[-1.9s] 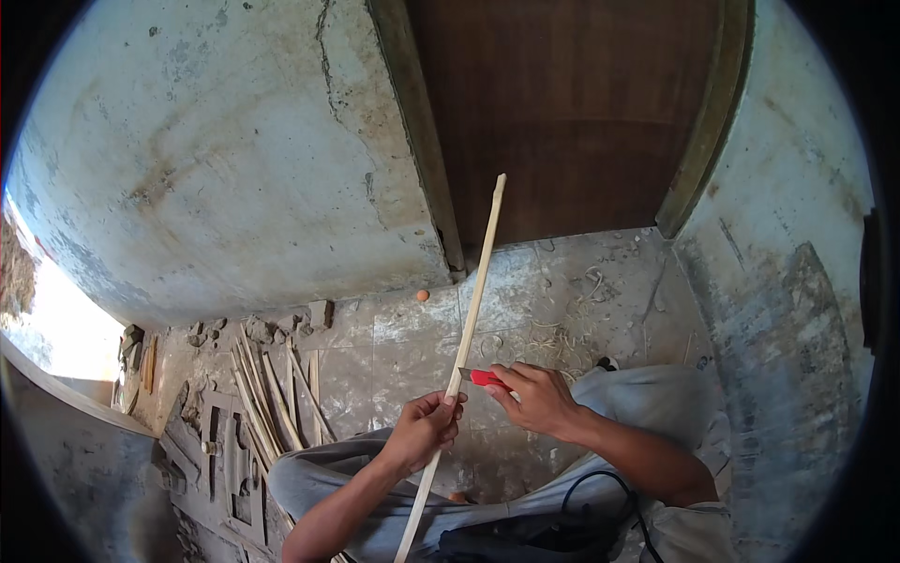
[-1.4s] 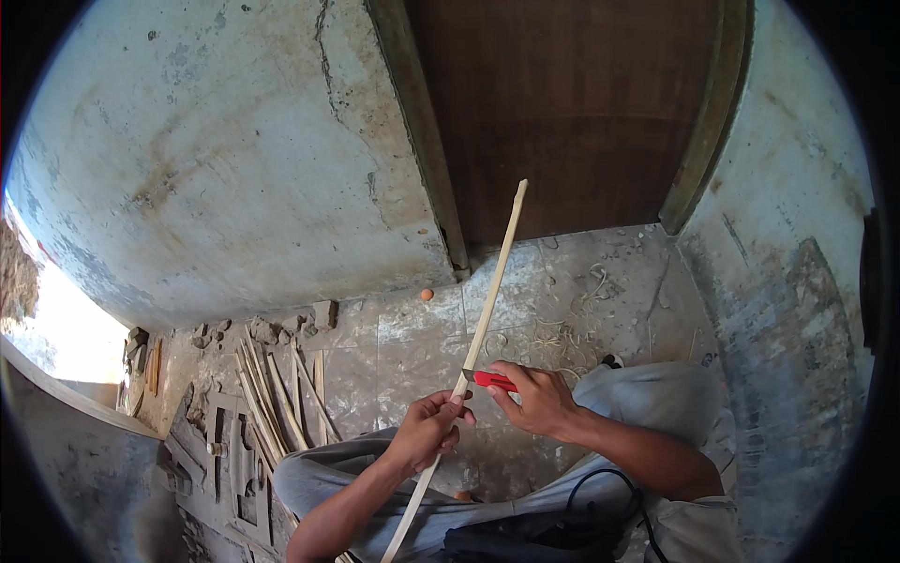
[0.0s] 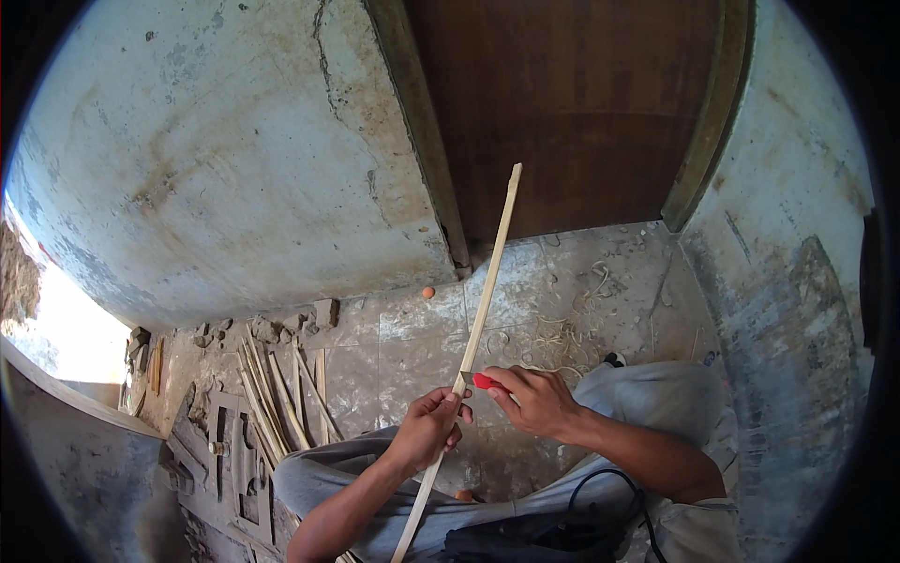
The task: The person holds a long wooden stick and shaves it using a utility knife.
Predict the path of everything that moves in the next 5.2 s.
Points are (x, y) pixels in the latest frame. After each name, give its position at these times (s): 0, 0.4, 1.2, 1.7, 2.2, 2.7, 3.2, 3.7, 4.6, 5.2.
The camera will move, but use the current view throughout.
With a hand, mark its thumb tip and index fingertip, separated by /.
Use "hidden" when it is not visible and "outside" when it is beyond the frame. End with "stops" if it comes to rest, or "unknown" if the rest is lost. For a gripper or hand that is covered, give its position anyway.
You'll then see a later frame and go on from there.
long pale wooden stick: (464, 372) (468, 375) (472, 383) (468, 392) (486, 401) (457, 393) (473, 380) (476, 387) (470, 375) (480, 391)
red utility knife: (485, 381) (485, 386) (508, 341) (503, 344) (548, 293) (503, 369) (487, 375) (491, 360) (488, 383) (532, 324)
left hand: (453, 394)/(471, 398) (459, 397)/(475, 401) (457, 419)/(473, 426) (452, 428)/(469, 435) (456, 453)/(472, 462) (456, 423)/(463, 416) (463, 420)/(479, 409) (460, 425)/(472, 431) (453, 414)/(463, 428) (454, 443)/(464, 457)
right hand: (494, 393)/(488, 371) (492, 396)/(495, 381) (509, 350)/(517, 339) (504, 352)/(512, 342) (547, 300)/(554, 296) (502, 374)/(505, 364) (490, 381)/(491, 371) (494, 364)/(488, 364) (492, 395)/(496, 378) (531, 327)/(537, 321)

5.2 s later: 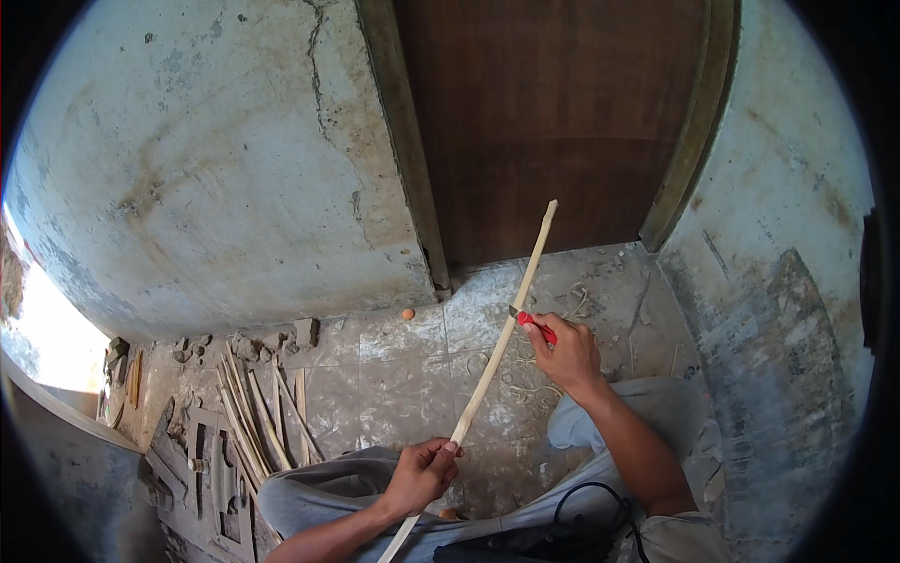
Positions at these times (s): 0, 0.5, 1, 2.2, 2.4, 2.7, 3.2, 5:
long pale wooden stick: (480, 391) (475, 410) (466, 422) (431, 394) (448, 372) (452, 370) (465, 382) (469, 399)
red utility knife: (532, 324) (532, 312) (526, 328) (545, 335) (511, 376) (493, 382) (493, 390) (544, 338)
left hand: (454, 443)/(464, 457) (430, 491)/(442, 502) (416, 508)/(418, 532) (409, 478)/(424, 489) (433, 417)/(447, 423) (441, 413)/(450, 416) (446, 412)/(464, 424) (457, 424)/(473, 439)
right hand: (531, 327)/(537, 321) (532, 317)/(537, 315) (525, 332)/(532, 325) (545, 339)/(547, 332) (510, 382)/(513, 370) (489, 387)/(494, 373) (492, 396)/(496, 383) (549, 333)/(554, 326)

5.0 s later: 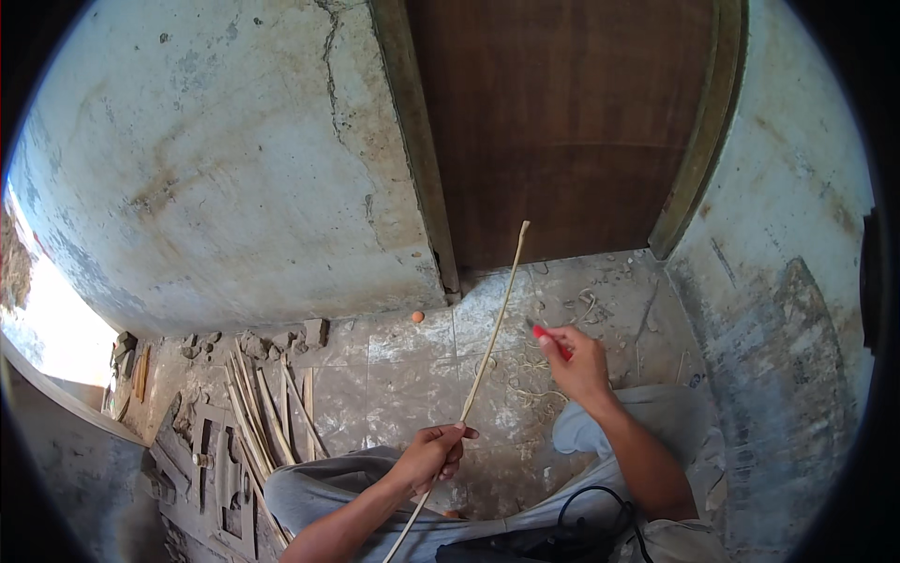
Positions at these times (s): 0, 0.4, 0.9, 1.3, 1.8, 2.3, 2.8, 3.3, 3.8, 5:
long pale wooden stick: (471, 398) (477, 385) (473, 380) (475, 377) (481, 378) (474, 377) (479, 392) (480, 398) (467, 405) (461, 420)
red utility knife: (547, 338) (494, 391) (494, 392) (496, 391) (517, 364) (498, 383) (517, 350) (531, 324) (514, 332) (512, 330)
left hand: (459, 424)/(475, 439) (464, 423)/(476, 436) (458, 419)/(471, 423) (463, 421)/(472, 422) (465, 430)/(475, 427) (463, 425)/(472, 426) (466, 439)/(478, 444) (461, 455)/(470, 453) (443, 482)/(452, 482) (423, 532)/(433, 530)
right hand: (552, 333)/(556, 326) (492, 399)/(496, 385) (493, 402)/(498, 387) (494, 400)/(497, 383) (514, 373)/(520, 359) (501, 393)/(508, 380) (517, 355)/(524, 345) (528, 328)/(535, 322) (514, 336)/(521, 330) (512, 332)/(519, 326)

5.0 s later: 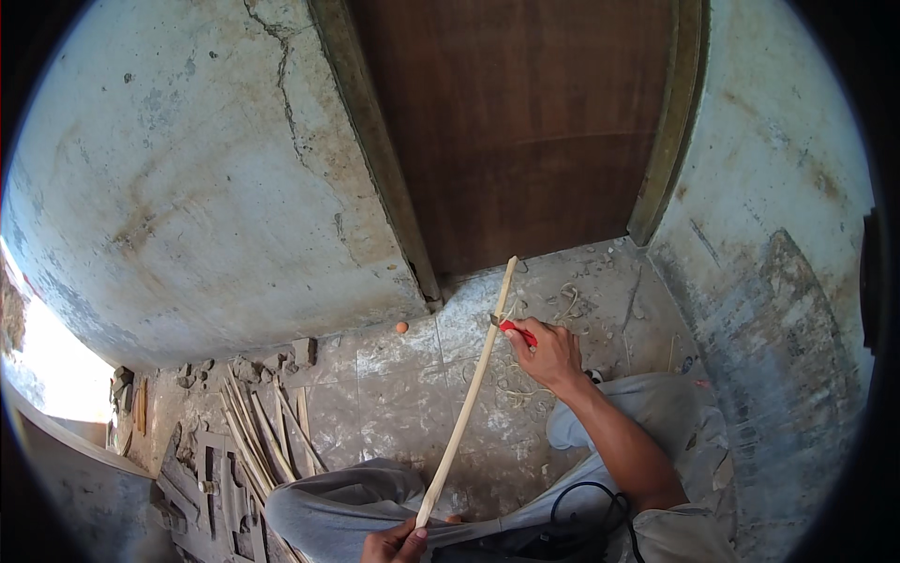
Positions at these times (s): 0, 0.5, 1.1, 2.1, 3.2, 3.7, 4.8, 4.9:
long pale wooden stick: (463, 419) (465, 431) (438, 428) (441, 387) (445, 401) stops
red utility knife: (513, 329) (520, 328) (568, 291) (478, 382) (466, 395) (470, 390) (472, 381) (475, 375)
left hand: (425, 531)/(435, 529) (428, 541)/(434, 547) (395, 562)/(404, 554) (435, 423)/(442, 418) (436, 430)/(447, 440) (435, 428)/(447, 443) (442, 437)/(448, 456) (444, 438)/(450, 457)
right hand: (513, 332)/(520, 325) (517, 330)/(526, 328) (566, 292)/(572, 290) (474, 389)/(475, 374) (465, 404)/(468, 389) (471, 398)/(473, 384) (475, 387)/(478, 374) (479, 381)/(484, 368)

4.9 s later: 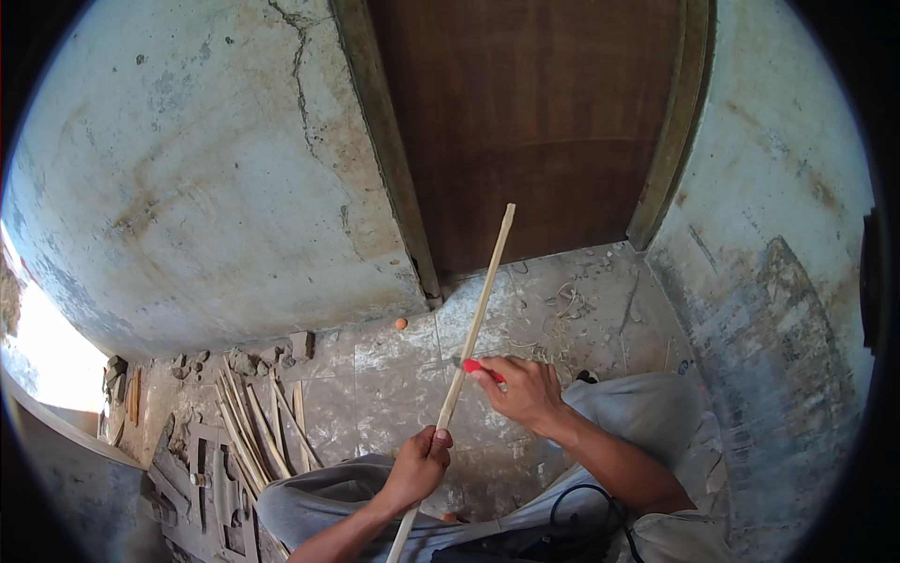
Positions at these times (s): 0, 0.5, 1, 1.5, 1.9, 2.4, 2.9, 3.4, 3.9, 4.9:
long pale wooden stick: (453, 393) (454, 389) (463, 396) (471, 412) (462, 414) (461, 425) (446, 391) (463, 420) (455, 401) (459, 377)
red utility knife: (477, 369) (479, 356) (506, 331) (531, 314) (517, 323) (522, 319) (533, 336) (551, 316) (536, 305) (489, 342)
left hand: (444, 431)/(449, 450) (445, 433)/(445, 451) (448, 449)/(444, 466) (432, 493)/(427, 506) (418, 511)/(415, 523) (411, 523)/(418, 536) (419, 442)/(432, 459) (432, 477)/(441, 489) (426, 470)/(435, 479) (447, 406)/(461, 414)
right hand: (481, 374)/(485, 362) (481, 361)/(487, 353) (505, 335)/(512, 330) (528, 319)/(534, 316) (519, 326)/(526, 325) (525, 321)/(528, 324) (527, 313)/(520, 322) (549, 292)/(542, 299) (537, 302)/(530, 307) (492, 349)/(497, 339)

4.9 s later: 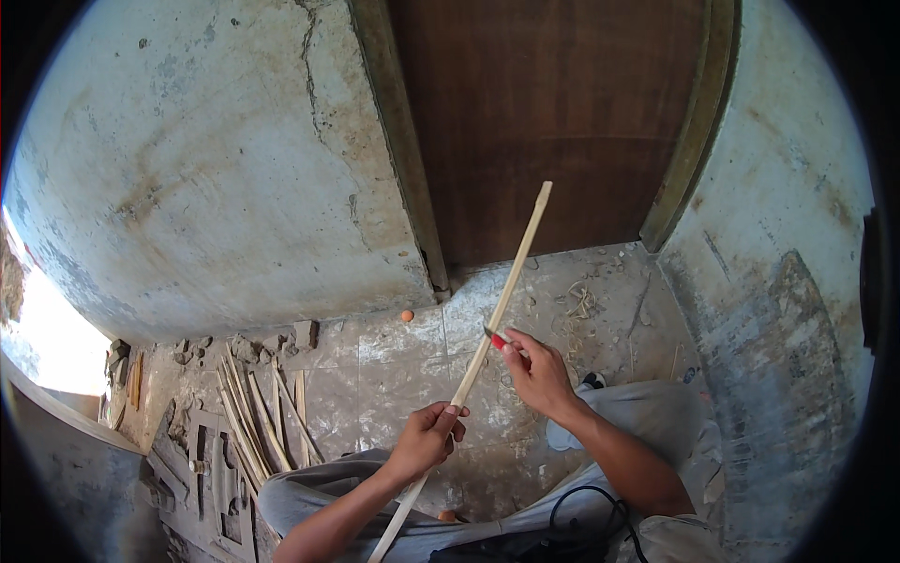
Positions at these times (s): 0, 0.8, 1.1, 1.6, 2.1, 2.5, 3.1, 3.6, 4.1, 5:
long pale wooden stick: (468, 379) (466, 376) (466, 378) (462, 382) (471, 379) (475, 377) (489, 369) (482, 383) (486, 410) (437, 400)
red utility knife: (501, 343) (484, 381) (485, 379) (484, 373) (502, 350) (512, 338) (535, 311) (537, 314) (576, 298) (542, 334)
left hand: (455, 408)/(469, 417) (451, 414)/(460, 426) (454, 417)/(462, 431) (454, 420)/(458, 434) (458, 431)/(458, 443) (458, 434)/(457, 446) (452, 453)/(451, 464) (427, 496)/(427, 503) (413, 527)/(414, 539) (383, 515)/(389, 514)
right hand: (504, 351)/(509, 340) (487, 391)/(491, 373) (488, 390)/(493, 373) (489, 383)/(494, 367) (504, 358)/(509, 343) (514, 344)/(520, 333) (537, 319)/(540, 308) (538, 318)/(540, 308) (571, 296)/(574, 291) (542, 337)/(551, 336)

